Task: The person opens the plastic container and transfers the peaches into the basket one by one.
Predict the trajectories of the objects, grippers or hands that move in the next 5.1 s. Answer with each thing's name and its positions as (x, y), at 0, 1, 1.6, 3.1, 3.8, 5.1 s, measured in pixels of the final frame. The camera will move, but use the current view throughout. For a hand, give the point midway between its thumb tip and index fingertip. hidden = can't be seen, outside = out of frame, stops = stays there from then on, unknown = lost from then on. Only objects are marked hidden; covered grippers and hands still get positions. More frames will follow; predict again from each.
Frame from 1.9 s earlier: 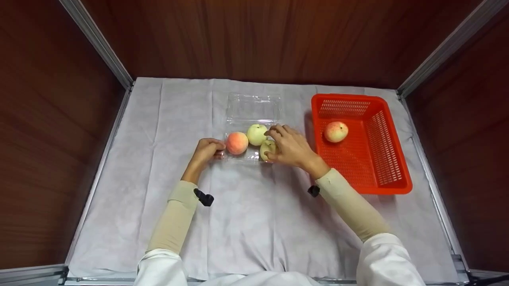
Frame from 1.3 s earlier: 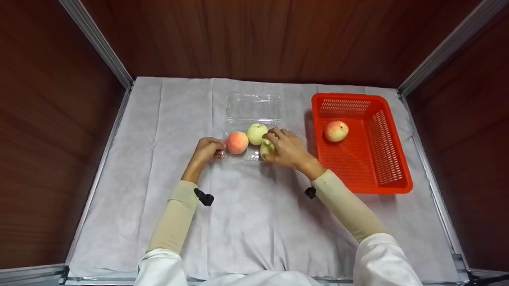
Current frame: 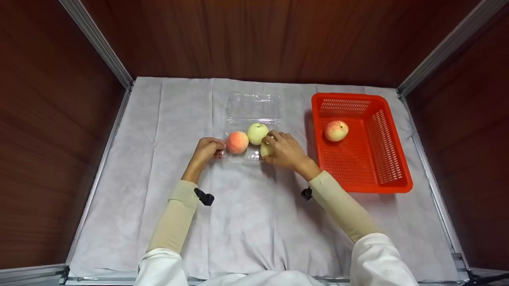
pale green peach with a red blush: (270, 149) (270, 149) (269, 148) (270, 143) (271, 139) (274, 134)
right hand: (268, 147) (267, 148) (267, 148) (271, 141) (272, 137) (273, 132)

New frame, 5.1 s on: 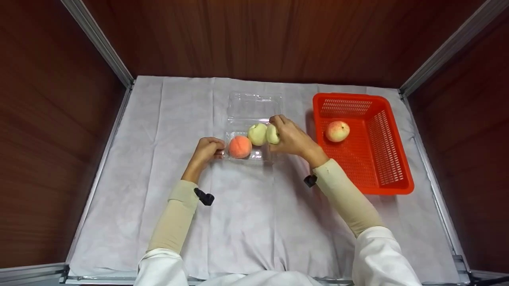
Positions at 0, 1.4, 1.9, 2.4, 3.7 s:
pale green peach with a red blush: (275, 134) (280, 130) (283, 128) (286, 125) (295, 120)
right hand: (274, 133) (278, 128) (280, 127) (283, 124) (292, 118)

